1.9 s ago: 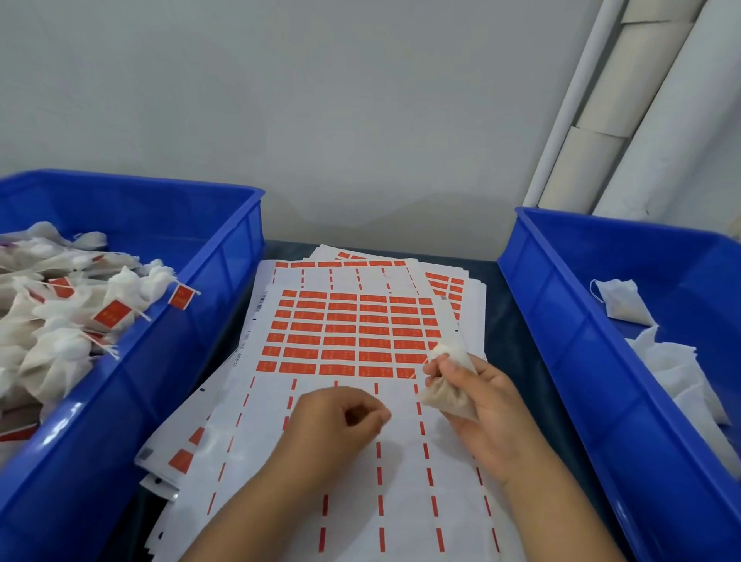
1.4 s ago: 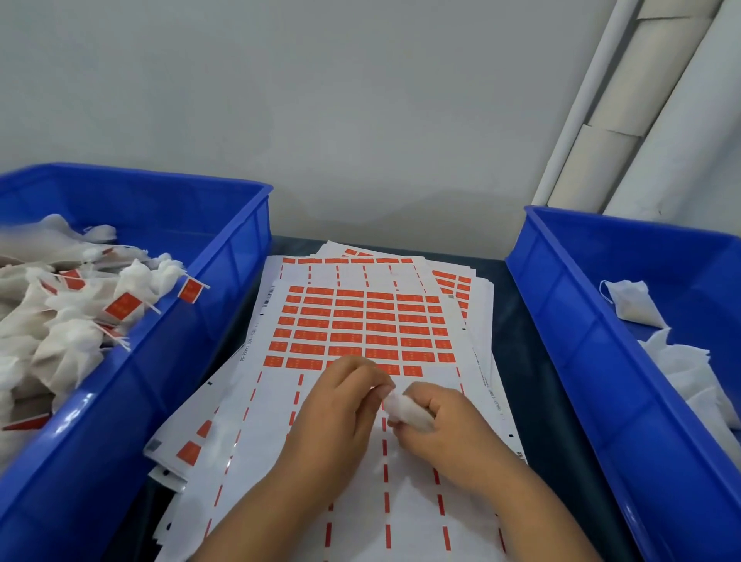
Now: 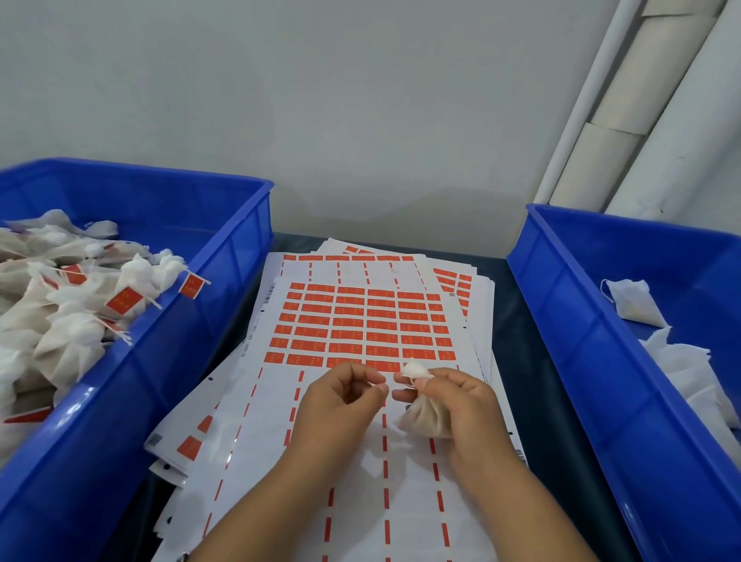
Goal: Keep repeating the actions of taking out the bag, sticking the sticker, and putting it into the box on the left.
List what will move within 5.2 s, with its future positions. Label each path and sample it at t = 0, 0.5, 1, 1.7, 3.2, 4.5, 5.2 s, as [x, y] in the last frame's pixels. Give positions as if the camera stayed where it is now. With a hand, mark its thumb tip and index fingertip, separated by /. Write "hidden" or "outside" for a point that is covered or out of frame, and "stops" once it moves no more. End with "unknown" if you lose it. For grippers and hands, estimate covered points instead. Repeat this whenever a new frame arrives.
white drawstring bag: [425, 408] [418, 419] [419, 415] [412, 447] [474, 425] [466, 435] [464, 434]
left hand: [383, 380]/[385, 379] [405, 394]/[403, 381] [397, 396]/[388, 404] [353, 361]/[346, 358] [415, 416]/[396, 371] [425, 378]/[415, 355] [422, 365]/[417, 358]
right hand: [410, 374]/[401, 370] [397, 390]/[387, 383] [401, 385]/[390, 381] [376, 420]/[365, 387] [475, 342]/[454, 335] [457, 354]/[441, 352] [456, 355]/[439, 347]

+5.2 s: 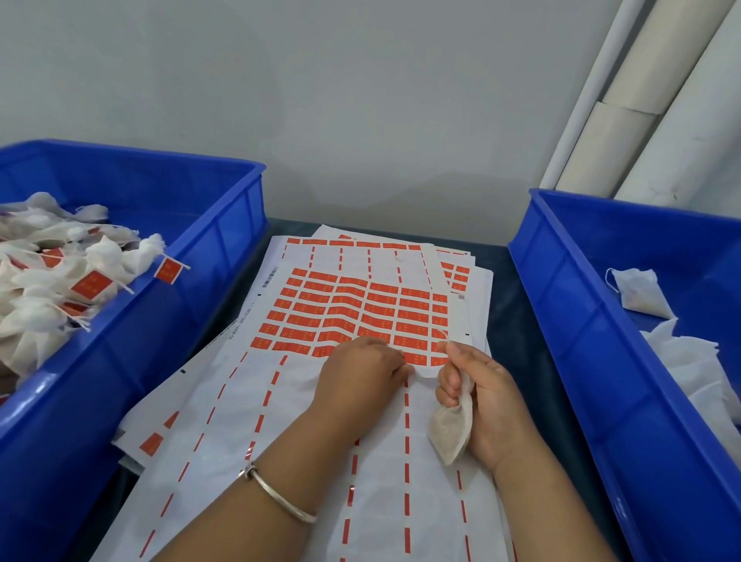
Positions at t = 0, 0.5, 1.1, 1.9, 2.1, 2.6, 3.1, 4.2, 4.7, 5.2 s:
white drawstring bag: [450, 428] [450, 428] [449, 426] [448, 428] [448, 429] [448, 429] [447, 427] [386, 402] [402, 414] [403, 416]
red sticker: hidden hidden hidden hidden hidden hidden [386, 361] [369, 312] [429, 339] [439, 347]
left hand: [412, 356]/[408, 348] [399, 344]/[395, 344] [407, 353]/[410, 347] [408, 360]/[406, 351] [406, 354]/[406, 348] [403, 355]/[405, 345] [405, 357]/[404, 345] [354, 299]/[364, 307] [413, 325]/[435, 338] [421, 333]/[431, 337]
right hand: [445, 346]/[428, 337] [442, 345]/[426, 338] [440, 345]/[425, 340] [439, 346]/[423, 340] [439, 346]/[424, 338] [436, 346]/[422, 340] [437, 345]/[423, 341] [425, 351]/[408, 340] [446, 340]/[436, 337] [457, 338]/[447, 329]

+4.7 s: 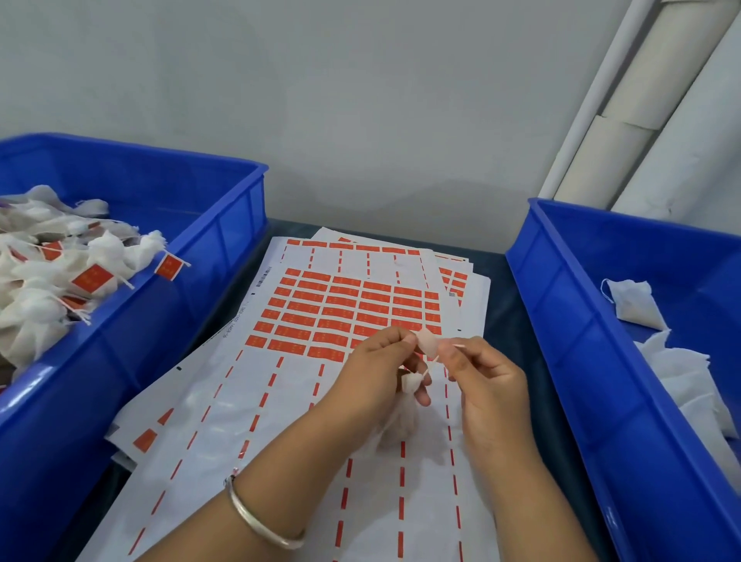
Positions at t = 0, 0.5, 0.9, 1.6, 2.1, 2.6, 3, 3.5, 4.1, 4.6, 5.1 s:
white drawstring bag: [397, 417] [398, 419] [397, 416] hidden hidden hidden [400, 399] [348, 300] outside [26, 275] [26, 275]
red sticker: [426, 343] [435, 352] [445, 364] [451, 363] [428, 346] [431, 353] [437, 352] [357, 306] outside [38, 251] [38, 251]
left hand: [411, 329]/[432, 343] [418, 337]/[428, 341] [433, 344]/[443, 349] [449, 359]/[457, 357] [430, 338]/[432, 339] [428, 349]/[428, 349] [422, 358]/[417, 355] [310, 250]/[342, 225] outside outside [420, 417]/[401, 359]
right hand: [444, 345]/[433, 342] [454, 343]/[444, 334] [452, 338]/[445, 336] [458, 337]/[444, 335] [429, 350]/[433, 327] [417, 349]/[436, 329] [436, 348]/[438, 322] [421, 361]/[411, 341] [407, 378]/[393, 357] [389, 383]/[382, 373] [547, 274]/[539, 273]

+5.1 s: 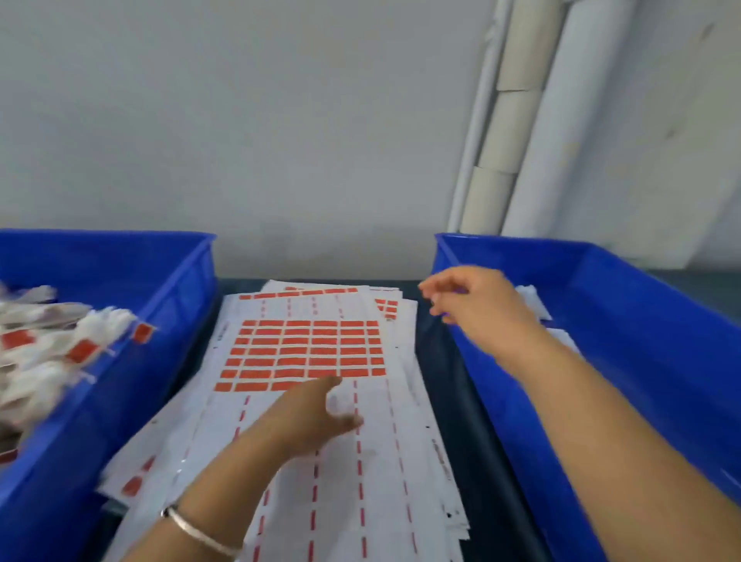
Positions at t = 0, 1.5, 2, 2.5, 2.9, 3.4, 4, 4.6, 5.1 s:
white drawstring bag: hidden [350, 340] [325, 350] [329, 356] [337, 355] [359, 373] [371, 362] [357, 410] [375, 382]
left hand: [367, 416]/[349, 375] [344, 379]/[336, 376] [345, 376]/[339, 376] [341, 381]/[339, 378] [341, 378]/[352, 383] [370, 402]/[374, 411] [332, 367]/[338, 374] [276, 356]/[278, 354] [359, 399]/[364, 395]
right hand: [428, 292]/[418, 292] [364, 320]/[369, 323] [329, 362]/[327, 366] [329, 374]/[325, 368] [340, 368]/[342, 356] [368, 358]/[362, 350] [379, 372]/[365, 350] [334, 419]/[328, 408] [357, 368]/[352, 369]

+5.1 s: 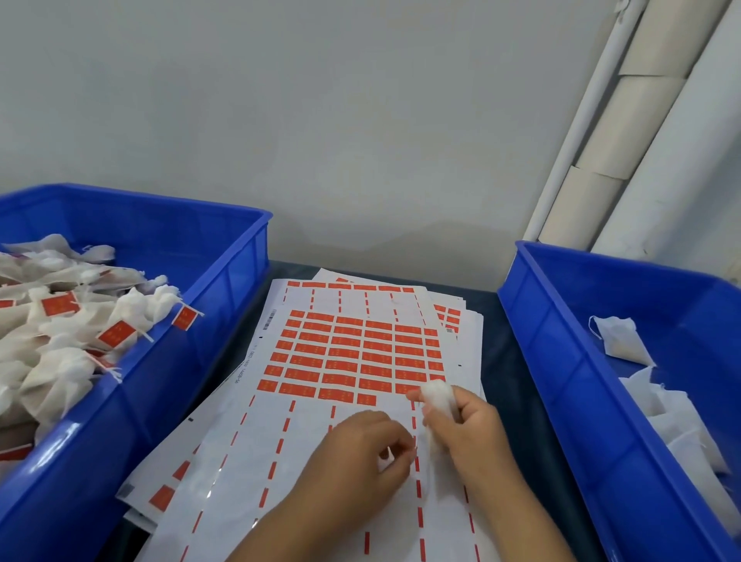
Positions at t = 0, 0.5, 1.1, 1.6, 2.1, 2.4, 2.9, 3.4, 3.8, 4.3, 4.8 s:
white drawstring bag: [439, 417] [401, 453] [397, 437] [401, 436] [415, 442] [414, 446] [420, 433] [409, 440] [407, 440] [411, 468] [414, 479]
left hand: [418, 437]/[424, 432] [383, 397]/[389, 405] [373, 404]/[380, 414] [376, 400]/[382, 405] [409, 420]/[406, 408] [411, 419]/[404, 407] [387, 399]/[383, 399] [396, 413]/[394, 391] [387, 406]/[387, 418] [352, 378]/[353, 383] [367, 387]/[358, 369]
right hand: [417, 395]/[412, 395] [377, 449]/[379, 442] [380, 418]/[387, 403] [390, 410]/[386, 413] [404, 409]/[389, 396] [403, 410]/[389, 400] [410, 400]/[402, 395] [399, 406]/[392, 394] [394, 405]/[390, 391] [375, 449]/[356, 419] [406, 408]/[389, 403]

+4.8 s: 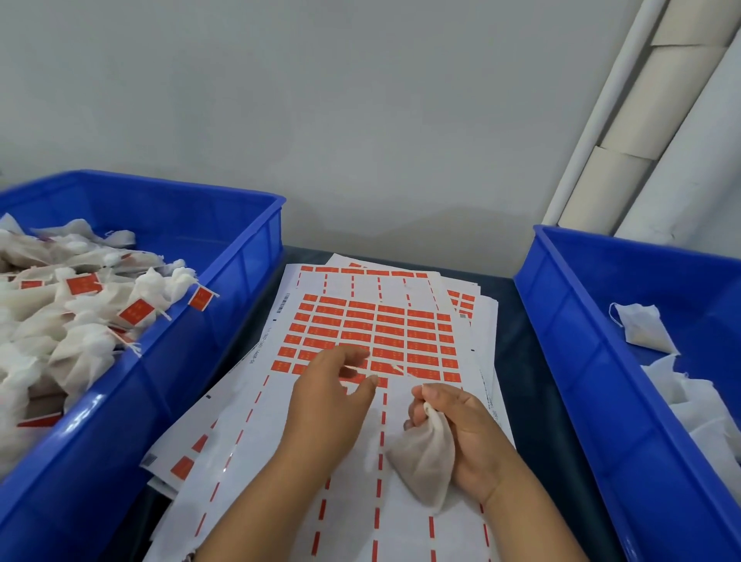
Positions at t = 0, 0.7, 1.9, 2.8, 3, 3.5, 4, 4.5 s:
white drawstring bag: [424, 459] [431, 450] [416, 454] [392, 432] [376, 417] [383, 451] stops
red sticker: [351, 378] hidden hidden [366, 348] [394, 345] [418, 362] [419, 373] [425, 383]
left hand: [378, 369]/[369, 351] [397, 388]/[384, 363] [378, 370]/[378, 385] [366, 341]/[366, 344] [380, 331]/[388, 344] [400, 346]/[411, 364] [397, 351]/[404, 364] [408, 353]/[422, 357]
right hand: [416, 390]/[400, 385] [428, 382]/[411, 373] [412, 395]/[404, 387] [417, 385]/[412, 382] [410, 383]/[400, 381] [427, 369]/[419, 361] [426, 367]/[425, 372] [429, 367]/[425, 365]

